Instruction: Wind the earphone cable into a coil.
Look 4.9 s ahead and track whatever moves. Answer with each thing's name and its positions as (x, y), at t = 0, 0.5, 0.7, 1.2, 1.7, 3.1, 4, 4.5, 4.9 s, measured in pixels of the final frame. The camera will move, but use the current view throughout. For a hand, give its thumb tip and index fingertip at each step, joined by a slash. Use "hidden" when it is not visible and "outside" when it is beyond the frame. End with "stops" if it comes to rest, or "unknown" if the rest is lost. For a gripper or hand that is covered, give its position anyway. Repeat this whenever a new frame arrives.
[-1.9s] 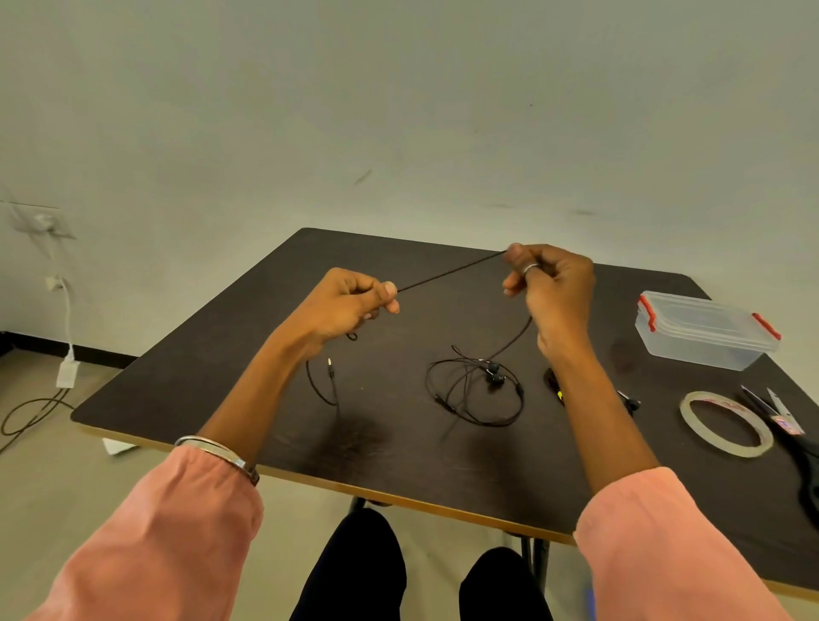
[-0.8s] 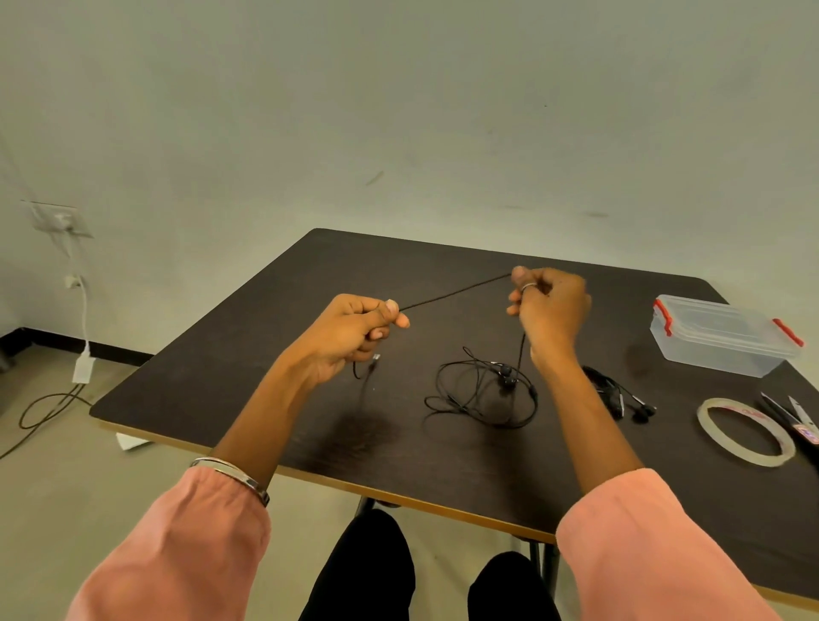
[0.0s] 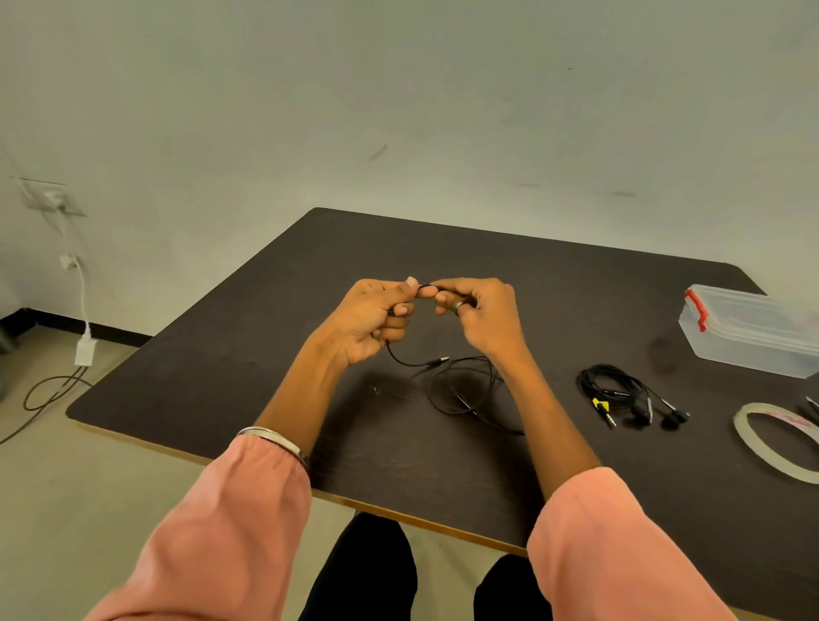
black wired earphones: (458, 371) (458, 377) (457, 380) (457, 385) (501, 370) (464, 380) (459, 373) (463, 367) (397, 302)
left hand: (415, 281)/(432, 298) (404, 300)/(416, 316) (408, 308)/(425, 314) (394, 296)/(410, 276) (373, 286)/(376, 267) (388, 285)/(417, 281) (414, 320)/(430, 300) (426, 321)/(452, 314) (378, 280)/(401, 270)
right hand: (447, 293)/(432, 283) (468, 295)/(468, 255) (442, 311)/(431, 267) (434, 310)/(430, 290) (398, 337)/(404, 335) (431, 296)/(429, 302) (445, 287)/(439, 287) (477, 274)/(470, 267) (418, 321)/(412, 325)

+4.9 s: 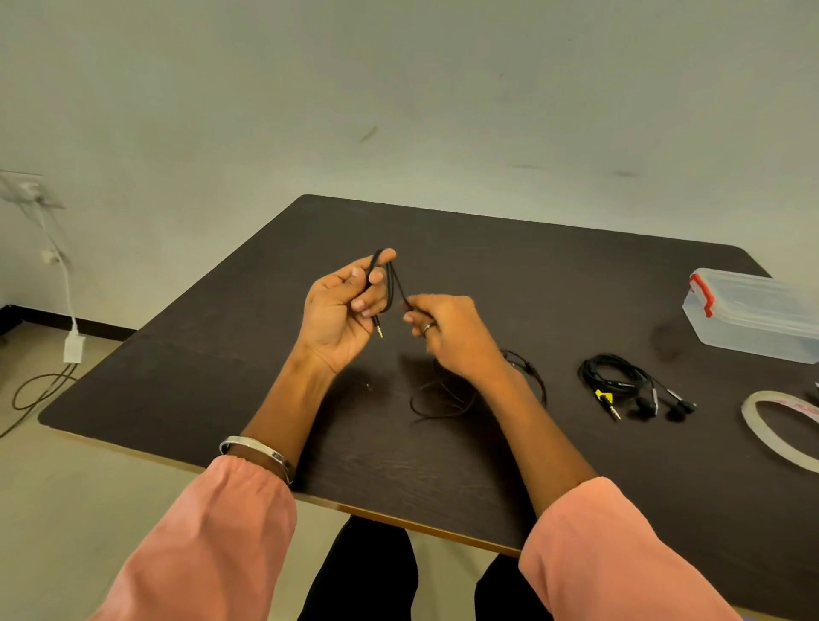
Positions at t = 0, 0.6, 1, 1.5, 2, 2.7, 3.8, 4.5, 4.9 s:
black wired earphones: (389, 292) (379, 304) (418, 314) (437, 314) (389, 286) (404, 311) (382, 283) (368, 293) (398, 304)
left hand: (367, 270)/(393, 258) (372, 288)/(392, 287) (410, 313)/(426, 285) (430, 313)/(453, 308) (370, 271)/(395, 263) (400, 302)/(420, 299) (361, 270)/(391, 259) (354, 272)/(372, 264) (398, 299)/(417, 304)
right hand: (412, 312)/(405, 316) (409, 319)/(395, 299) (451, 280)/(448, 260) (477, 260)/(476, 258) (415, 320)/(407, 317) (426, 288)/(417, 285) (426, 324)/(408, 296) (402, 324)/(393, 318) (417, 311)/(418, 310)

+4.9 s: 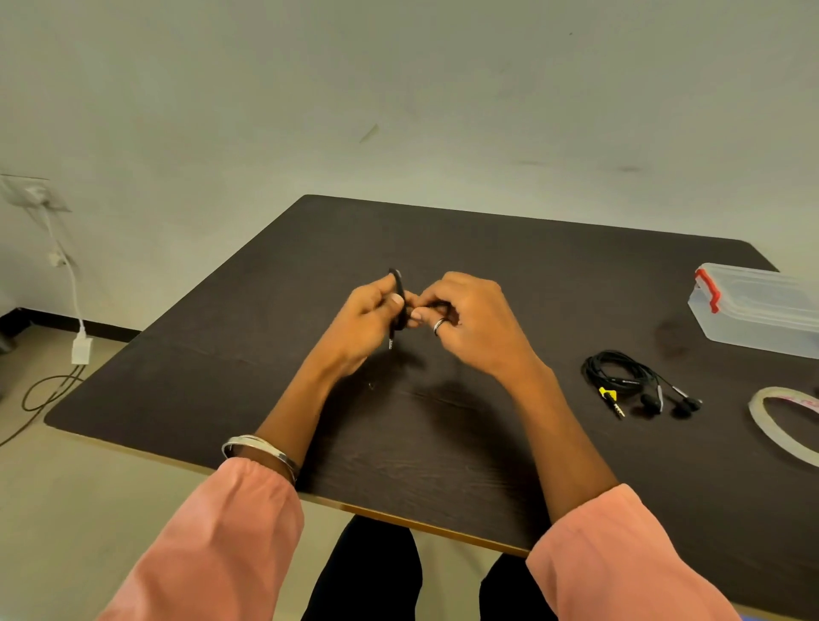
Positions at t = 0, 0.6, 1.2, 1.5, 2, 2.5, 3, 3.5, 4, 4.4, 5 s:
black wired earphones: (399, 303) (424, 315) (414, 315) (409, 315) (367, 276) (391, 304) (428, 320) (434, 329) (418, 324) (428, 325) (427, 318)
left hand: (400, 298)/(419, 304) (413, 292)/(444, 299) (401, 284)/(430, 303) (397, 283)/(426, 299) (345, 263)/(371, 251) (388, 284)/(401, 276) (428, 308)/(453, 313) (429, 305)/(442, 325) (412, 295)/(428, 308) (417, 303)/(425, 307) (417, 297)/(425, 298)
right hand: (418, 311)/(420, 310) (452, 282)/(448, 279) (468, 271)/(459, 276) (461, 275)/(458, 288) (400, 340)/(387, 312) (402, 329)/(400, 331) (450, 283)/(442, 282) (467, 303)/(440, 296) (427, 301)/(422, 307) (435, 315)/(432, 312) (440, 311)/(433, 294)

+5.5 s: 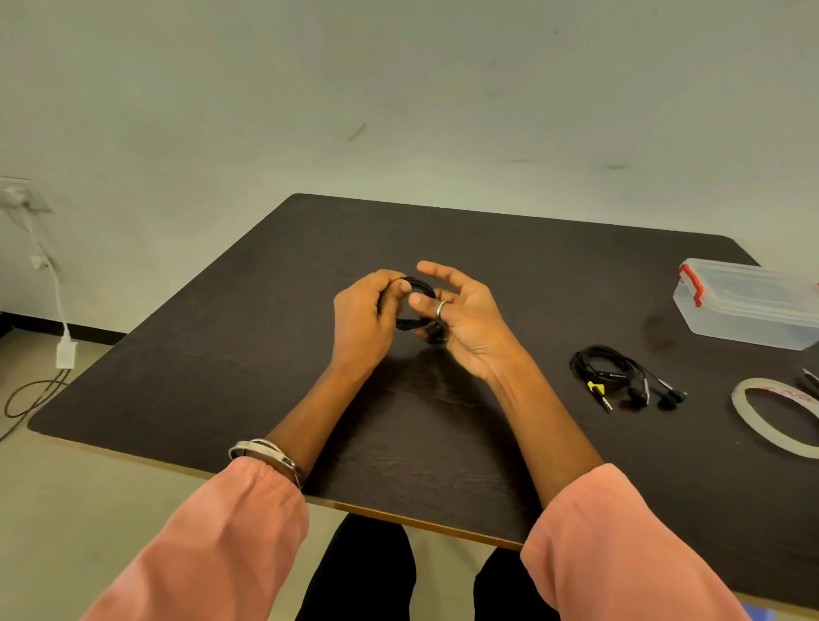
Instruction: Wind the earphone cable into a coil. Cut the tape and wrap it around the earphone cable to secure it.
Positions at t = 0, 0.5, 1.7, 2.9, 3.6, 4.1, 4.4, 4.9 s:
black wired earphones: (412, 305) (407, 312) (516, 374) (499, 369) stops
roll of clear tape: (781, 417) (781, 417) (781, 417) (738, 387) (668, 382) (668, 336) (661, 320) (667, 347)
left hand: (403, 279)/(408, 283) (391, 284)/(400, 295) (509, 346)/(504, 348) (633, 360)/(641, 347) (640, 369)/(635, 368) (628, 326)/(627, 344) (638, 314)/(635, 321) (618, 323)/(618, 335)
right hand: (411, 299)/(413, 271) (437, 318)/(422, 288) (552, 358)/(550, 362) (739, 409)/(726, 396) (656, 398)/(650, 384) (670, 347)/(659, 338) (661, 329)/(656, 325) (646, 348)/(648, 347)

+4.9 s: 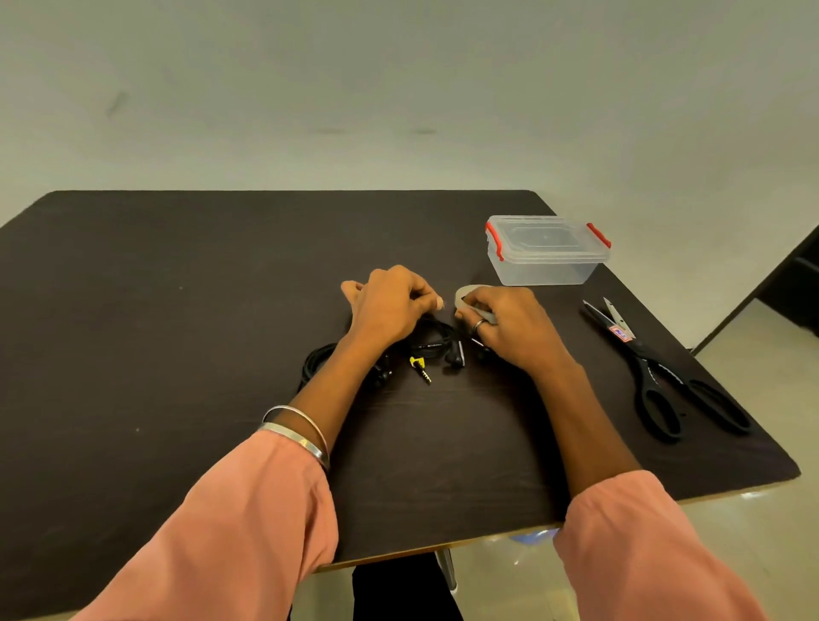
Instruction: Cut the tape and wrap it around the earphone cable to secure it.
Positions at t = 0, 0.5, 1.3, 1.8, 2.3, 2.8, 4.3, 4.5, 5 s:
roll of clear tape: (477, 305) (490, 307) (507, 312) (530, 317) (543, 323) (551, 337) stops
black-handled scissors: (645, 362) (645, 362) (645, 362) (645, 362) (645, 362) (639, 354) (534, 311) (528, 310) (521, 305)
left hand: (433, 290)/(436, 302) (440, 287)/(443, 302) (441, 290)/(446, 306) (441, 291)/(445, 304) (453, 303)/(455, 315) (447, 313)/(457, 304) (436, 318)/(453, 295) stops
right hand: (459, 310)/(463, 308) (470, 309)/(474, 281) (490, 331)/(488, 288) (489, 315)/(521, 323) (491, 331)/(515, 328) (659, 390)/(676, 374) (594, 328)/(597, 292) (583, 317)/(584, 291) (576, 305)/(567, 289)

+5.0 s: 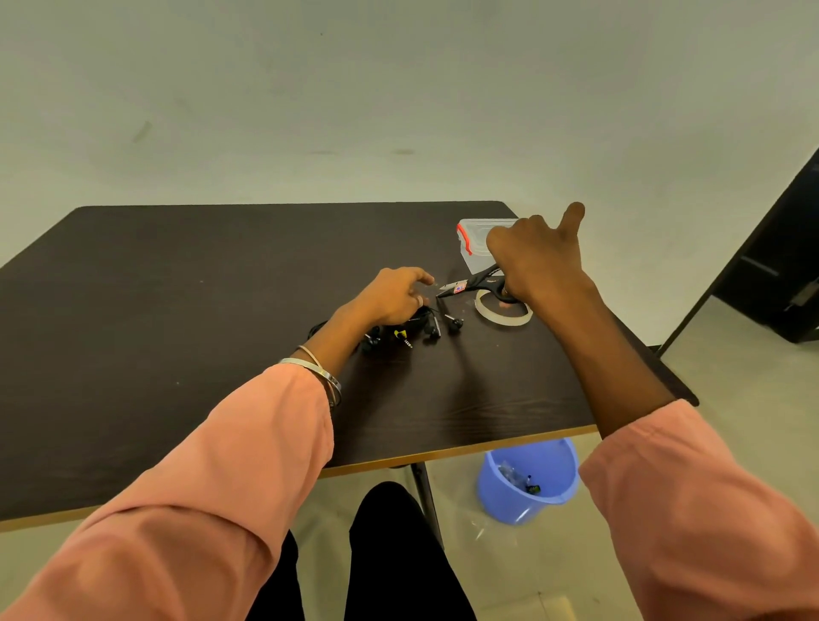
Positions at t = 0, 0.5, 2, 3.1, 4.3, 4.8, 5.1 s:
roll of clear tape: (503, 306) (503, 306) (476, 294) stops
black-handled scissors: (480, 282) (484, 282) (481, 270) (554, 324) (551, 333) stops
small piece of clear tape: hidden hidden hidden (460, 295) (345, 289) (317, 279) (326, 270)
left hand: (416, 299)/(430, 278) (414, 299)/(422, 279) (458, 329)/(468, 314) (421, 316)/(457, 292) (290, 303)/(298, 287) (319, 322)/(321, 318) (309, 301)/(318, 295)
right hand: (518, 277)/(508, 262) (525, 282)/(528, 270) (508, 278)/(521, 257) (568, 352)/(587, 334) (357, 289)/(348, 284) (341, 329)/(320, 274) (333, 306)/(330, 268)

